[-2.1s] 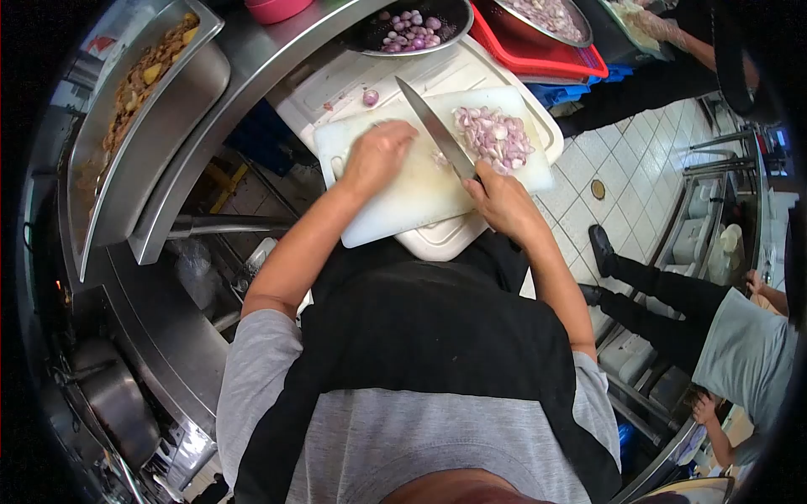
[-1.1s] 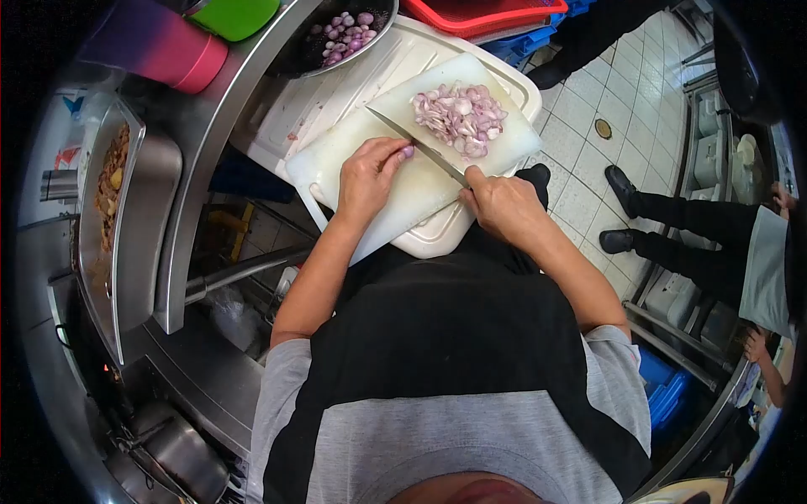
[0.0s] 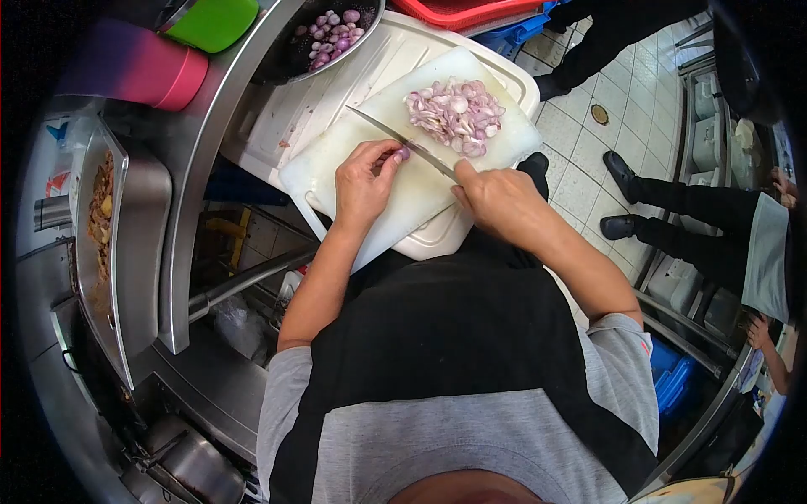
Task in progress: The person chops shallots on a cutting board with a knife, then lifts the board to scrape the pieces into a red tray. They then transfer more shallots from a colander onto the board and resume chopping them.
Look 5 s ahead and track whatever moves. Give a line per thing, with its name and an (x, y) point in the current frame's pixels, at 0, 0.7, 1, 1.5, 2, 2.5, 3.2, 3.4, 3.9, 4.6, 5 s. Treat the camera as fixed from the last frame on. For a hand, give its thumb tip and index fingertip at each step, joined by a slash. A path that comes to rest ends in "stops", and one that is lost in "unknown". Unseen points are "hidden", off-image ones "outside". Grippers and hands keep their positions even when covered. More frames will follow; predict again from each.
chef's knife with black handle: (422, 152) (414, 149) (415, 151) (418, 154) (417, 154) (415, 153) (412, 148) (415, 153) (415, 160) (407, 154) (443, 142)

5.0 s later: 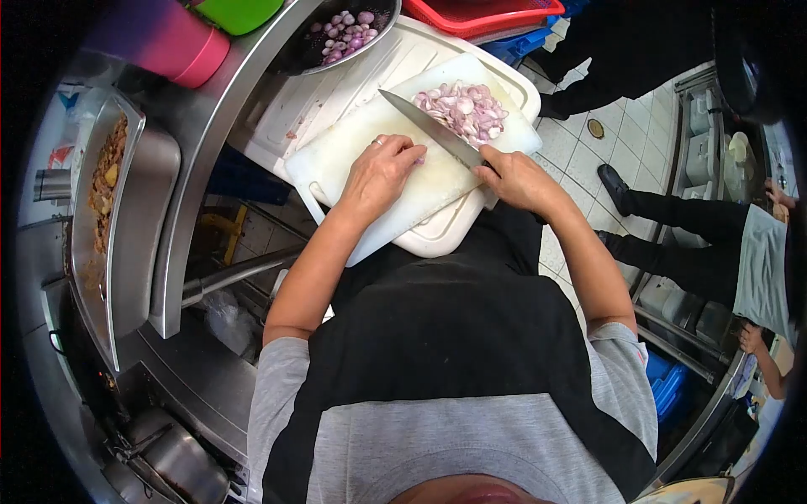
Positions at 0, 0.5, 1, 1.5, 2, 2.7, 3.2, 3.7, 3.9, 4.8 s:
chef's knife with black handle: (449, 140) (436, 151) (430, 151) (432, 152) (429, 152) (422, 144) (463, 158) (465, 184) (477, 175) outside
white cutting board: (411, 157) (411, 157) (411, 157) (411, 157) (411, 157) (411, 157) (408, 157) (409, 164) (413, 148) (421, 7)
pile of sliced shallots: (463, 111) (461, 117) (461, 117) (461, 117) (461, 117) (461, 117) (461, 117) (464, 124) (469, 100) outside
left hand: (413, 167)/(420, 148) (415, 164)/(418, 154) (413, 162)/(416, 155) (414, 162)/(415, 154) (414, 161)/(416, 155) (413, 160)/(415, 153) (316, 210)/(302, 203) (332, 214)/(340, 211) (337, 200)/(345, 197) (381, 22)/(378, 20)
right hand: (473, 172)/(484, 166) (470, 190)/(484, 182) (462, 191)/(476, 182) (462, 193)/(477, 184) (461, 190)/(475, 182) (450, 178)/(463, 170) (493, 198)/(504, 190) (513, 221)/(522, 203) (530, 209)/(532, 189) outside

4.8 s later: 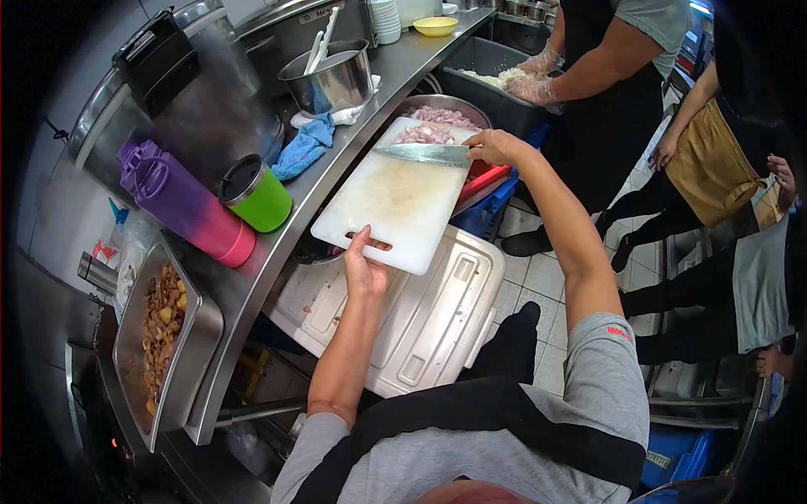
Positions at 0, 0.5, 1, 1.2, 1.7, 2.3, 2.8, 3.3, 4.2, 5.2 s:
chef's knife with black handle: (439, 154) (441, 141) (435, 133) (421, 154) (445, 141) (447, 168) (469, 170) (459, 152) (457, 181) (418, 173)
white cutting board: (401, 195) (394, 198) (395, 198) (396, 195) (394, 232) (391, 319) (403, 336) (412, 325) stops
left hand: (366, 227)/(366, 221) (360, 222)/(362, 217) (357, 226)/(360, 220) (359, 224)/(360, 217) (347, 278)/(347, 282) (314, 366)/(321, 370) (325, 364)/(333, 374) (337, 361)/(342, 372) (334, 360)/(330, 364) (331, 363)/(318, 346)
right hand: (469, 156)/(461, 148) (463, 146)/(458, 138) (456, 138)/(454, 128) (444, 154)/(440, 148) (456, 151)/(451, 137) (464, 180)/(459, 165) (489, 184)/(492, 175) (481, 165)/(484, 164) (490, 212)/(474, 188) (427, 181)/(423, 166)

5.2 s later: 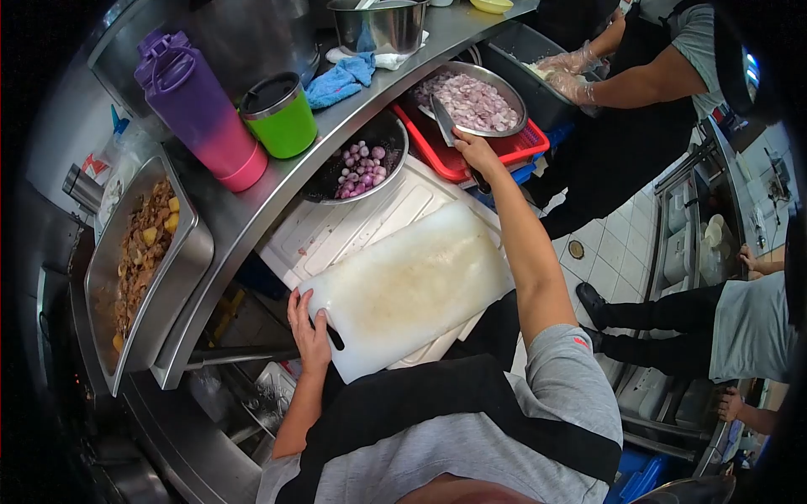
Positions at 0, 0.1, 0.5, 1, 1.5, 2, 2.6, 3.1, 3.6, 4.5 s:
chef's knife with black handle: (451, 135) (453, 143) (452, 238) (449, 254) (431, 310) stops
steel colander: (356, 157) (356, 157) (356, 157) (355, 176) (403, 201) (398, 214) (396, 211) (399, 206) (401, 201) (379, 218)
bunch of whole peeled shallots: (361, 169) (361, 169) (361, 169) (367, 190) (406, 234) (422, 251) (401, 244) (381, 250) (382, 241) (375, 237)
left hand: (321, 313)/(310, 293) (320, 314)/(309, 293) (329, 249)/(311, 231) (330, 217)/(335, 217) (346, 233)/(353, 229) (430, 274)/(429, 238) (408, 256)/(405, 242) (380, 251)/(376, 241) (343, 247)/(341, 239) (396, 243)/(396, 227)
right hand: (455, 145)/(453, 130) (460, 156)/(456, 139) (465, 244)/(463, 216) (459, 253)/(472, 235) (451, 243)/(447, 234) (435, 267)/(435, 242) (435, 263)/(438, 236) (443, 260)/(454, 219) (452, 253)/(464, 210) (439, 270)/(457, 214)

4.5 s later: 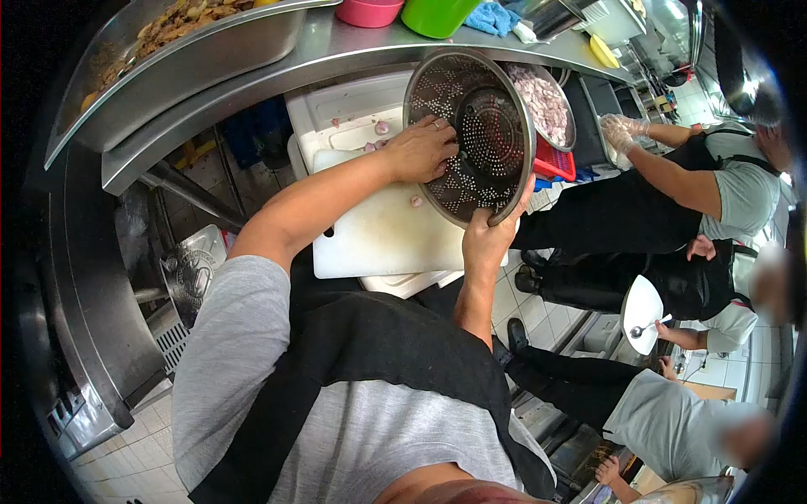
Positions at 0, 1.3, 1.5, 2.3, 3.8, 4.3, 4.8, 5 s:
chef's knife with black handle: (488, 237) (488, 237) (488, 237) (488, 237) (511, 197) (487, 248) (506, 253) (503, 245)
steel colander: (470, 136) (505, 144) (522, 144) (590, 85) (442, 80) stops
bunch of whole peeled shallots: (422, 151) (403, 151) (406, 151) (407, 144) (416, 147) stops
peeled purple shallot: (416, 200) (416, 200) (416, 200) (416, 200) (416, 200) (432, 210) (447, 219) (448, 220)
left hand: (442, 168)/(452, 154) (417, 136)/(413, 122) (420, 127)/(415, 116) (410, 105)/(408, 99) (416, 116)/(419, 115) (416, 213)/(430, 208) (445, 216)/(448, 211) (449, 222)/(456, 218)
right hand: (486, 211)/(539, 177) (510, 204)/(537, 186) (527, 208)/(557, 191) (613, 137)/(632, 108) (484, 226)/(496, 212) (467, 288)/(476, 275) (473, 288)/(486, 272) (473, 281)/(481, 275)

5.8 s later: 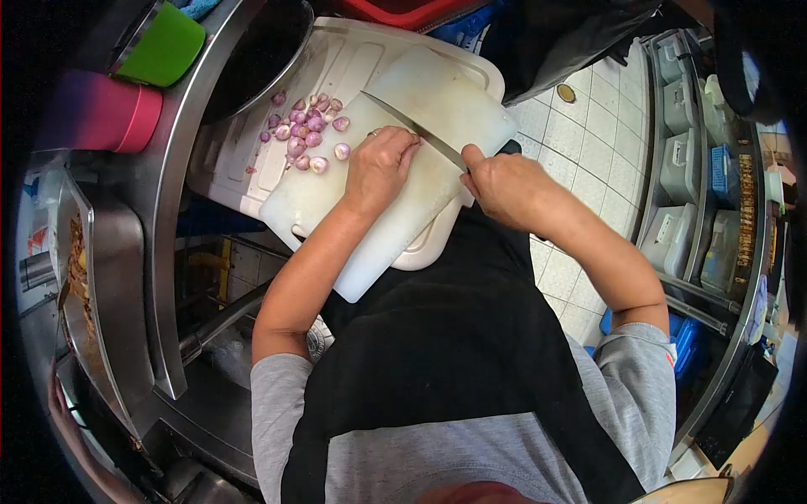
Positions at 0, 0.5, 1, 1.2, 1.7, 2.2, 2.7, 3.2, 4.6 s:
left hand: (412, 146)/(415, 138) (413, 146)/(411, 141) (415, 143)/(414, 135) (413, 140)/(411, 133) (410, 149)/(415, 141) (410, 148)/(412, 142) (410, 151)/(415, 142) (351, 157)/(354, 137) unknown
right hand: (463, 178)/(477, 166) (456, 171)/(468, 161) (458, 163)/(467, 153) (465, 171)/(476, 160) (465, 177)/(480, 165) (458, 179)/(471, 168) (454, 174)/(467, 164) (472, 185)/(483, 175) (472, 177)/(485, 171)

